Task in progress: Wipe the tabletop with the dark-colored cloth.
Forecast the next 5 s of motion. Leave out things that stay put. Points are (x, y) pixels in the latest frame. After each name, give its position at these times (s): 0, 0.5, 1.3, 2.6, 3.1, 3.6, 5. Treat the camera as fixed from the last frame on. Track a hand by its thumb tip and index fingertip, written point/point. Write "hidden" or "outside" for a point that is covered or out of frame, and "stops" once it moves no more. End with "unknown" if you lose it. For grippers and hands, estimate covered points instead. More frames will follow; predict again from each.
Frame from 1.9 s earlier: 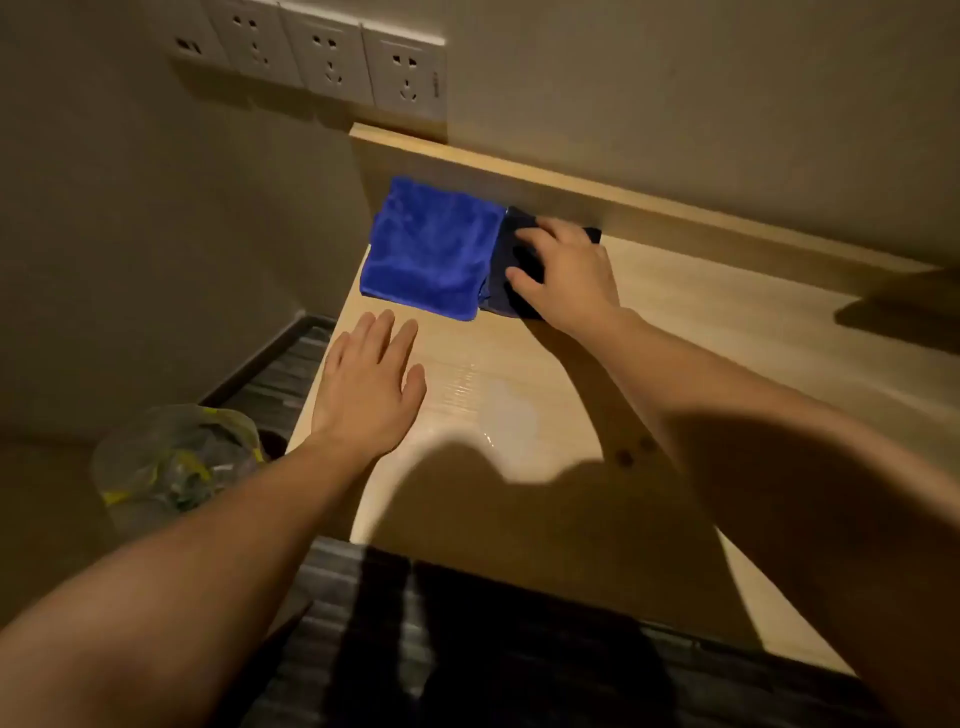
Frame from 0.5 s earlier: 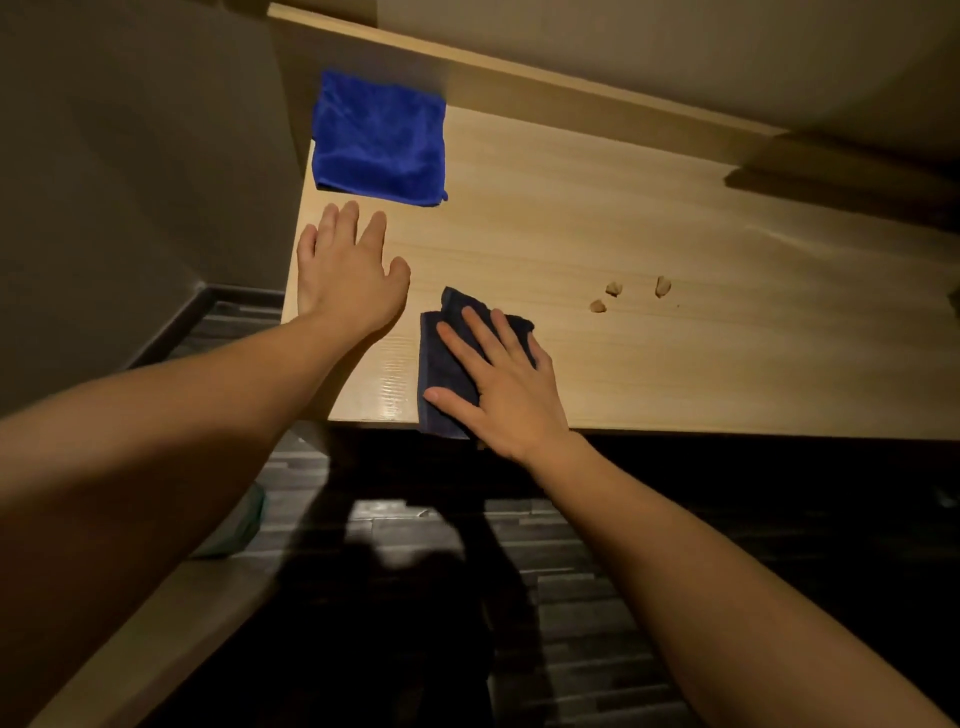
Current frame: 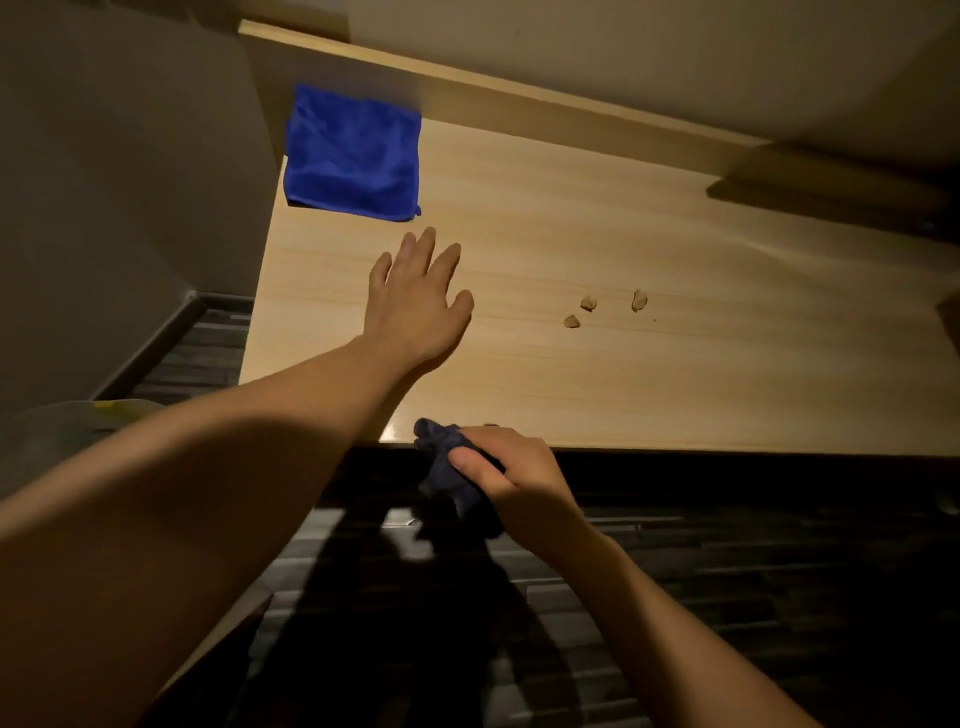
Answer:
dark navy cloth: (453, 471) (527, 182) (545, 274) (643, 243) (613, 189) (632, 253) (715, 276)
left hand: (463, 289)/(450, 246) (468, 287)/(446, 241) (470, 287)/(447, 244) (551, 288)/(522, 251) (550, 290)/(521, 248) (551, 291)/(522, 250) (641, 291)/(596, 250)
right hand: (457, 448)/(439, 463) (524, 152)/(513, 160) (524, 290)/(518, 245) (654, 213)/(633, 215) (598, 197)/(590, 167) (617, 272)/(603, 236) (723, 257)/(702, 241)

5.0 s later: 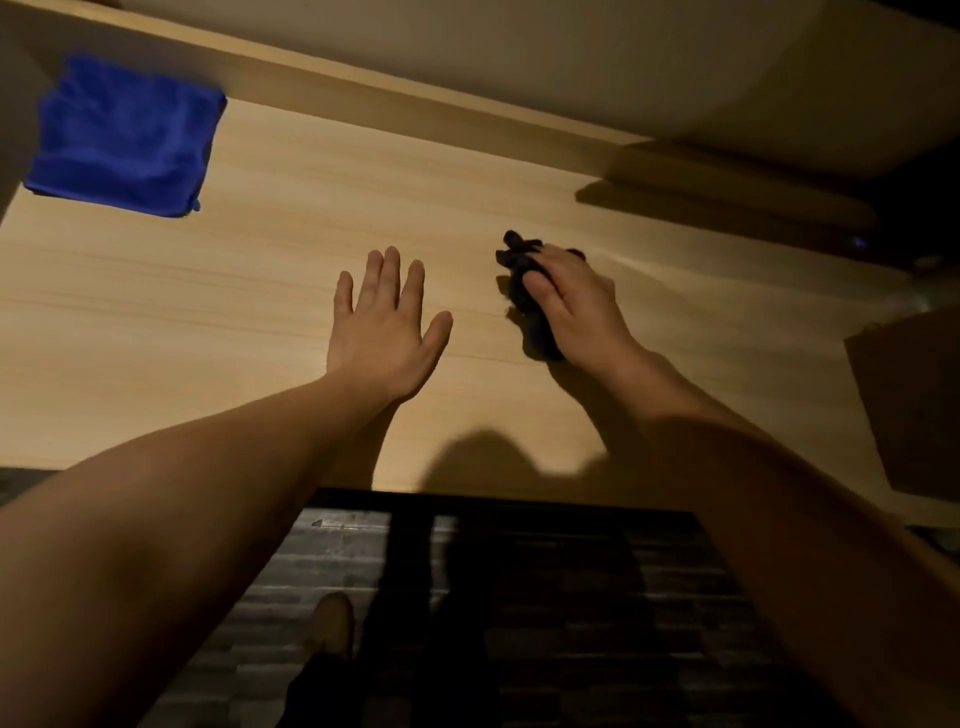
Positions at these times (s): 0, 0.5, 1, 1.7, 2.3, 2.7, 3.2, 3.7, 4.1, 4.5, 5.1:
dark navy cloth: (533, 296) (536, 205) (517, 309) (486, 495) (611, 251) (609, 211) (608, 295) (602, 424) (599, 487) (620, 403) (424, 317)
left hand: (444, 308)/(412, 257) (447, 314)/(410, 258) (449, 313)/(413, 257) (490, 311)/(474, 268) (533, 319)/(500, 266) (528, 321)/(498, 268) (532, 321)/(501, 266) (536, 324)/(503, 269) (556, 353)/(527, 330) (631, 385)/(649, 384) (413, 279)/(434, 237)
right hand: (536, 274)/(522, 254) (514, 211)/(511, 176) (492, 336)/(489, 281) (483, 524)/(474, 500) (619, 227)/(605, 213) (595, 226)/(592, 199) (590, 325)/(586, 279) (591, 462)/(583, 412) (604, 500)/(590, 471) (618, 440)/(610, 376) (473, 285)/(454, 304)

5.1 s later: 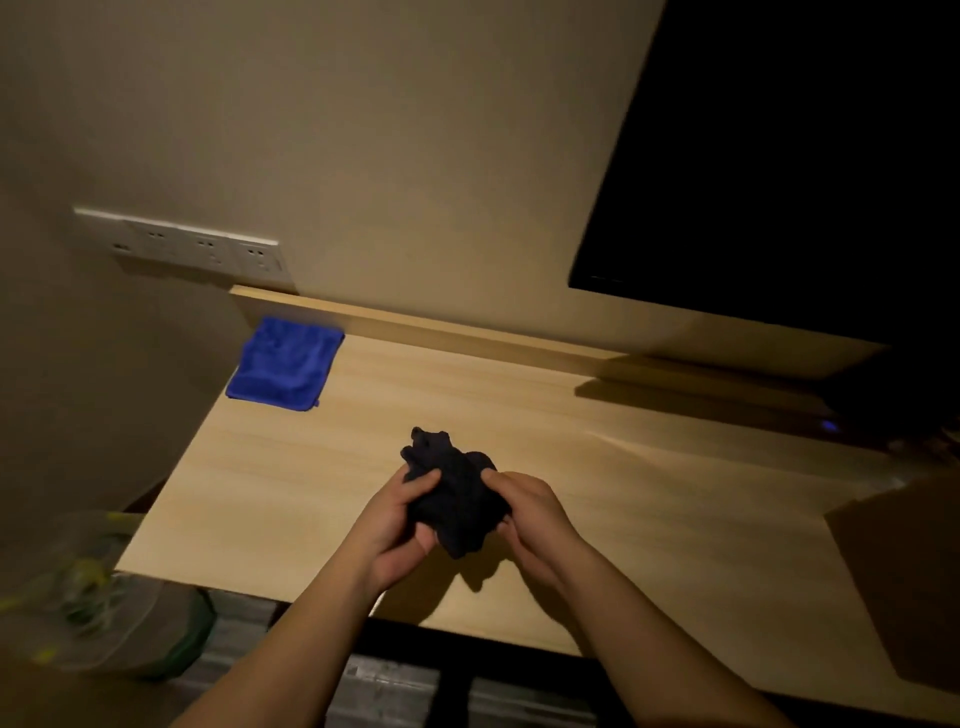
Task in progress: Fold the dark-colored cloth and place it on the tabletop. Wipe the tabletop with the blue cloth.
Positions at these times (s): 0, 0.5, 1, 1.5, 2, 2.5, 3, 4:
dark navy cloth: (453, 492) (368, 386) stops
bright blue cloth: (285, 363) (285, 363) (299, 367) (294, 371) (249, 475) (247, 550) (345, 442) (323, 549)
left hand: (445, 475)/(459, 449) (335, 360)/(337, 356) (312, 357)/(314, 331) (313, 373)/(310, 337) (266, 481)/(266, 430) (227, 554)/(246, 525) (359, 449)/(360, 412) (333, 569)/(339, 517)
right hand: (485, 473)/(473, 484) (387, 358)/(402, 352) (354, 485)/(397, 451) (361, 491)/(399, 451) (354, 491)/(396, 452) (357, 491)/(396, 454) (432, 506)/(457, 468) (428, 507)/(456, 468)

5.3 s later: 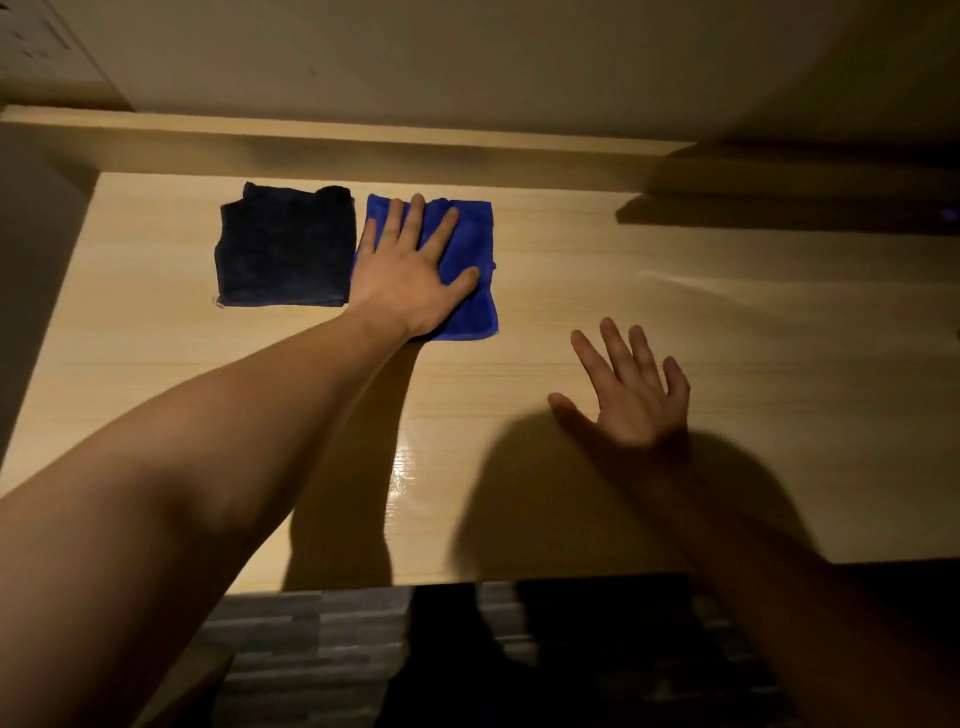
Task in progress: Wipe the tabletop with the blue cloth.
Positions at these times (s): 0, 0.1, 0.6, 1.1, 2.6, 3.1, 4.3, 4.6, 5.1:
bright blue cloth: (429, 267) (427, 288) (426, 464) (514, 515) (559, 302) (571, 459) (660, 243) (667, 261) (689, 387)
left hand: (479, 264)/(447, 205) (479, 285)/(448, 224) (471, 458)/(439, 384) (520, 502)/(520, 452) (455, 325)/(429, 274) (458, 324)/(433, 276) (582, 355)/(543, 300) stops
right hand: (556, 389)/(582, 328) (556, 388)/(582, 328) (559, 393)/(585, 332) (563, 391)/(587, 332) (487, 297)/(509, 239) (497, 453)/(512, 382) (614, 227)/(615, 201) (607, 262)/(617, 215) (625, 391)/(630, 331)

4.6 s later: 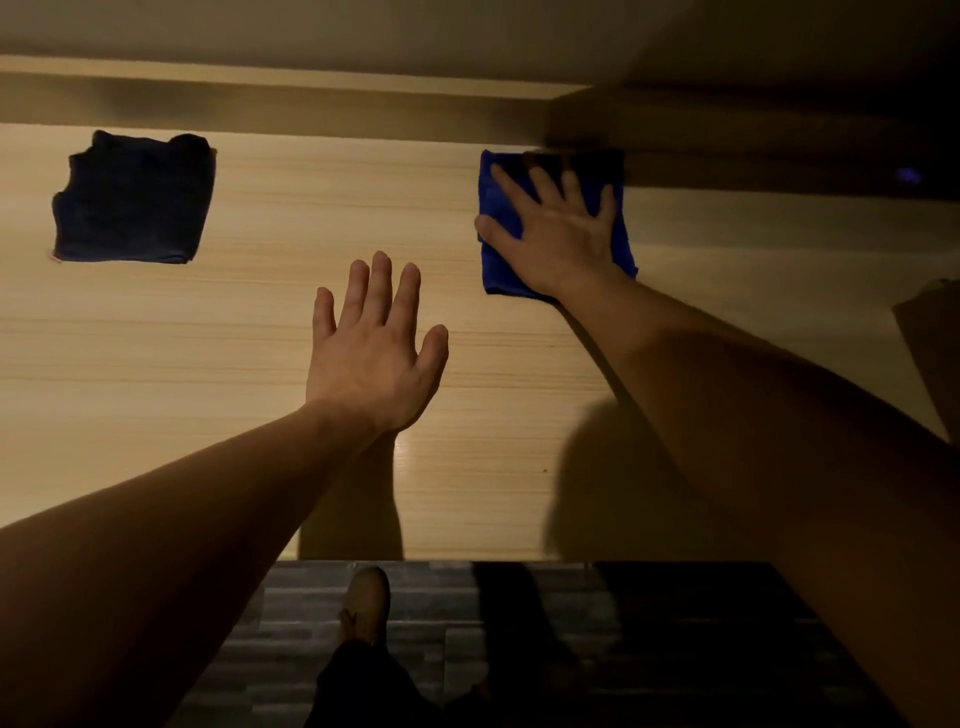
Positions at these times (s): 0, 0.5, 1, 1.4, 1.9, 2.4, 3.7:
bright blue cloth: (555, 222) (555, 360) (558, 510) (599, 491) (643, 211) (659, 249) (491, 554)
left hand: (437, 322)/(404, 261) (438, 321)/(404, 261) (480, 328)/(450, 263) (555, 349)/(513, 280) (550, 346)/(511, 281) (552, 347)/(511, 281) (430, 511)/(500, 525)
right hand: (481, 221)/(503, 171) (477, 362)/(495, 297) (499, 516)/(503, 449) (607, 457)/(589, 429) (598, 178)/(600, 158) (588, 244)/(597, 192) (378, 608)/(416, 474)

